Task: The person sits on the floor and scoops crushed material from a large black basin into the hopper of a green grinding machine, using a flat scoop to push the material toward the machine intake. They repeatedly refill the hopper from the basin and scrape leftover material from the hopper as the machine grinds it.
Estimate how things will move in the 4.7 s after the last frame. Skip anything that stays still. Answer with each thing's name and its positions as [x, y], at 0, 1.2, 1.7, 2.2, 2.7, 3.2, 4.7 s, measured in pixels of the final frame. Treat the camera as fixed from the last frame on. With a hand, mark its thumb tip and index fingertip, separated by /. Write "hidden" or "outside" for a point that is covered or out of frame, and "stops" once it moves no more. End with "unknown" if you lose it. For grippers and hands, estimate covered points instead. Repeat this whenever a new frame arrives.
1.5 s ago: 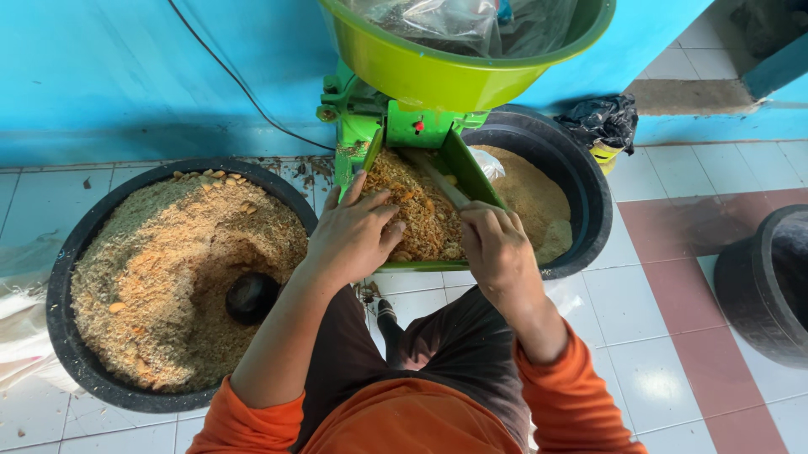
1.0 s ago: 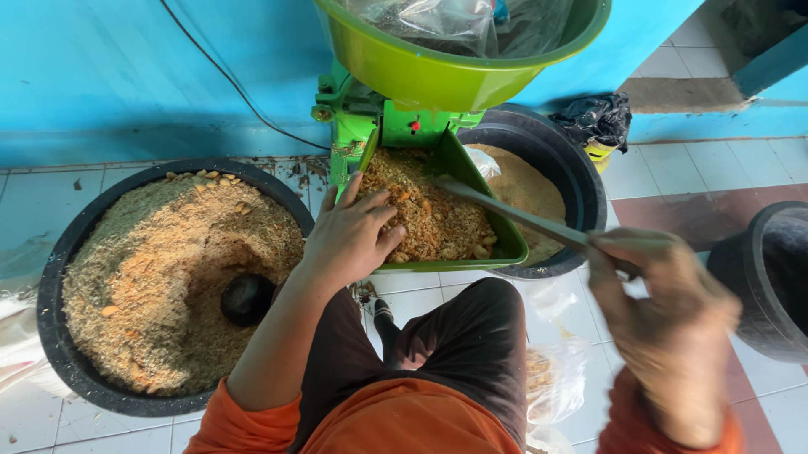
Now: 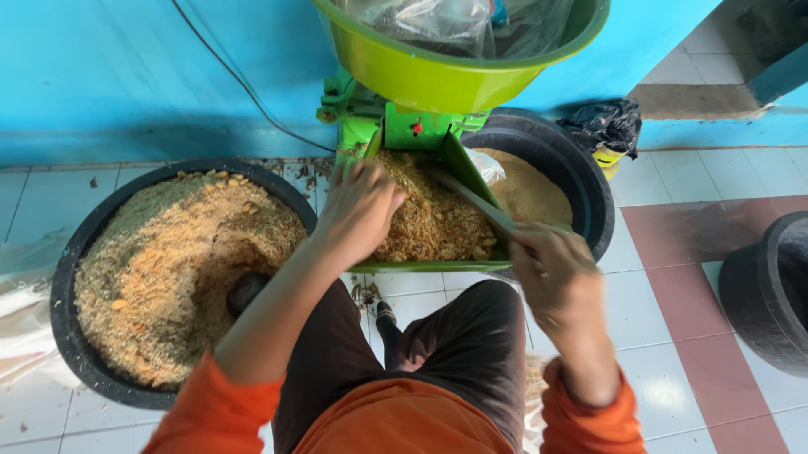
flat wooden spatula: [486, 208] [467, 202] [469, 195] [574, 230] [490, 205] [476, 201] [461, 190]
left hand: [401, 194]/[386, 191] [399, 222]/[388, 212] stops
right hand: [516, 244]/[519, 235] [483, 240]/[488, 228] [494, 236]/[497, 226] [629, 236]/[652, 230] [528, 242]/[539, 235] [504, 239]/[511, 232] [472, 222]/[474, 212]

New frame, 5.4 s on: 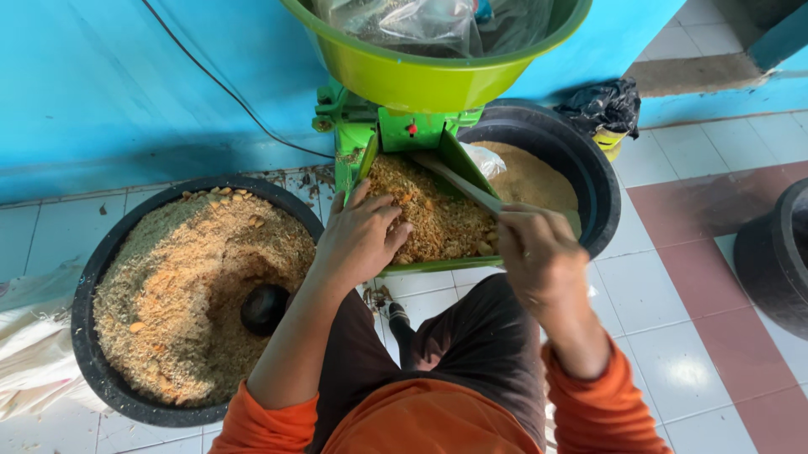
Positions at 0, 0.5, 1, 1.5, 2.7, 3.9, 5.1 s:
flat wooden spatula: [472, 190] [483, 208] [466, 208] [483, 214] [504, 230] [487, 198] [466, 170]
left hand: [406, 228]/[394, 214] [403, 219]/[395, 203] [381, 111]/[370, 102] [385, 111]/[383, 99] [393, 124]/[391, 134] [353, 190]/[353, 152] [150, 286]/[158, 232]
right hand: [501, 227]/[506, 220] [506, 245]/[511, 242] [489, 255]/[496, 226] [524, 262]/[523, 233] [560, 283]/[555, 253] [572, 250]/[567, 237] [597, 302]/[586, 254]

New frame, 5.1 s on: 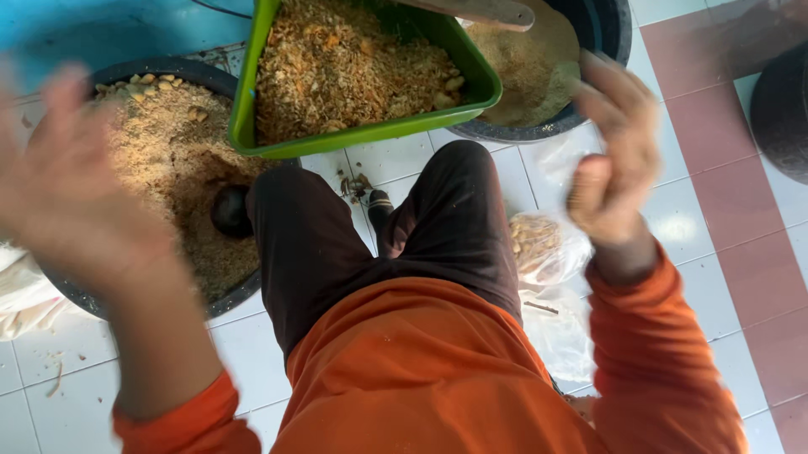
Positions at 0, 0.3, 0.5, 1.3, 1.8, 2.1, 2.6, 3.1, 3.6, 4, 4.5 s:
flat wooden spatula: [448, 5] [448, 5] [448, 5] [448, 5] [448, 5] [448, 5] outside outside [366, 9] [368, 10] outside
left hand: [15, 196]/[16, 128] [242, 315]/[238, 323] [297, 261]/[286, 265] [326, 117]/[320, 126] [272, 302]/[274, 311] [191, 273]/[199, 268] [299, 28]/outside [312, 72]/[306, 61] [323, 82]/[311, 60] [325, 84]/[309, 64] [332, 89]/[316, 64]
right hand: [581, 158]/[573, 97] [529, 294]/[539, 294] [508, 355]/[517, 361] [480, 270]/[481, 283] [501, 277]/[506, 286] [544, 165]/[546, 162] [479, 25]/outside [544, 39]/[546, 20] [434, 76]/[455, 56] [424, 76]/[434, 67] [468, 71]/[478, 58]

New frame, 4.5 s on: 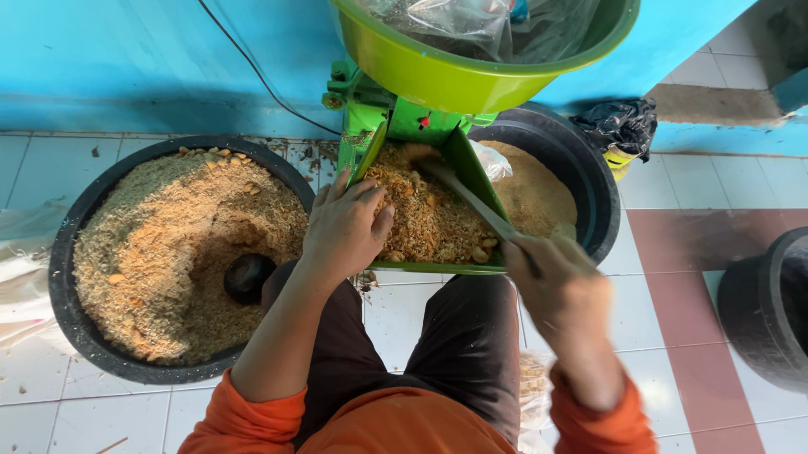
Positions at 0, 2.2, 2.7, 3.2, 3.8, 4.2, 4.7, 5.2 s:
flat wooden spatula: [480, 208] hidden [445, 229] [441, 225] [440, 217] [501, 239] [527, 237] [439, 238]
left hand: [387, 212]/[378, 190] [443, 156]/[436, 155] [416, 197]/[413, 203] [391, 205]/[381, 191] [387, 197]/[378, 181] [387, 199]/[378, 182] [387, 210]/[385, 191] [404, 229]/[393, 212]

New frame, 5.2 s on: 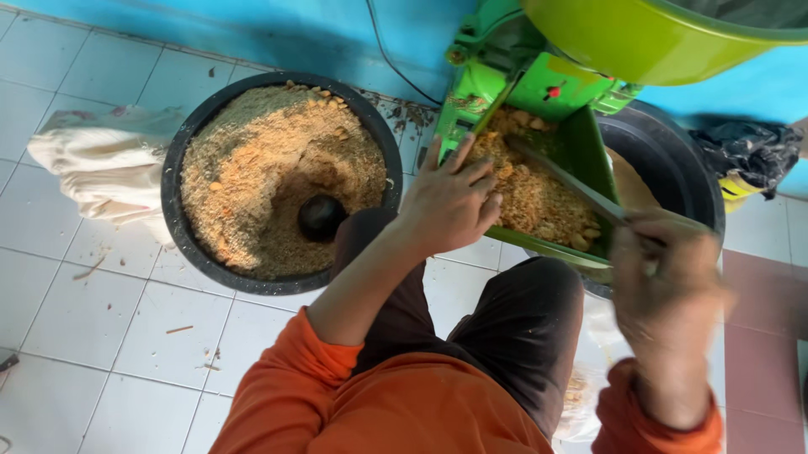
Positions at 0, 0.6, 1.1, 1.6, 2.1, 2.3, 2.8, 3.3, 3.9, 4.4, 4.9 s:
flat wooden spatula: [588, 194] [554, 173] [589, 188] [581, 180] [584, 182] [621, 209] [586, 205] [635, 227] [658, 245] [611, 209] [595, 191]
left hand: [496, 199]/[486, 181] [483, 200]/[483, 170] [480, 199]/[483, 172] [476, 195]/[480, 170] [479, 191]/[479, 166] [490, 127]/[497, 107] [517, 52]/[520, 48] [509, 63]/[503, 62] [486, 205]/[488, 195] [468, 181]/[467, 180] [453, 144]/[449, 145]
right hand: [620, 220]/[639, 228] [564, 220]/[573, 211] [615, 236]/[621, 225] [597, 230]/[601, 218] [605, 225]/[610, 212] [642, 261]/[649, 244] [589, 268]/[595, 247] [672, 308]/[682, 289] [720, 313]/[736, 292] [609, 243]/[658, 238] [601, 219]/[628, 222]

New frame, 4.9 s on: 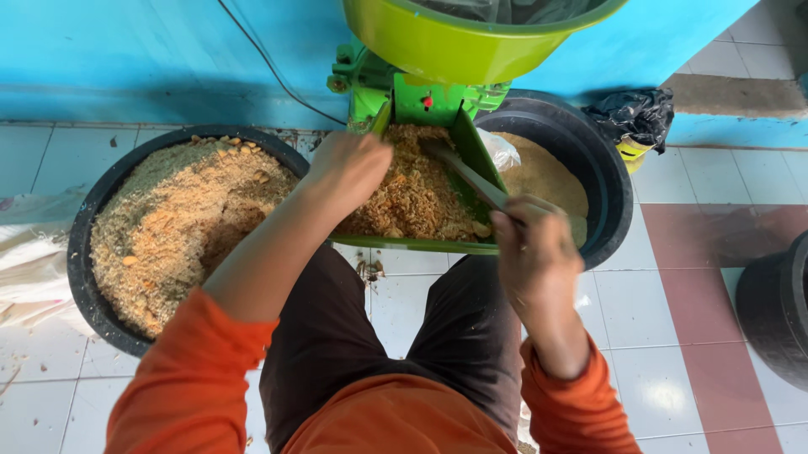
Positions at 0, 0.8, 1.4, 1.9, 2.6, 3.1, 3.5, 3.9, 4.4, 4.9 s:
flat wooden spatula: [480, 185] [474, 185] [531, 223] [466, 188] [497, 207] [477, 198] [452, 188] [446, 200] [438, 178] [480, 191]
left hand: [361, 166]/[359, 168] [382, 135]/[397, 130] [355, 215]/[354, 217] [372, 204]/[367, 205] [400, 142]/[401, 151] [383, 184]/[376, 179] [381, 187]/[379, 181] [381, 188]/[377, 186] [385, 189]/[380, 187] [410, 217]/[407, 193]
right hand: [493, 210]/[513, 208] [495, 221]/[510, 216] [579, 244]/[598, 243] [494, 223]/[508, 223] [522, 251]/[533, 248] [495, 227]/[505, 221] [465, 223]/[473, 219] [466, 244]/[476, 238] [446, 226]/[452, 216] [506, 231]/[514, 223]

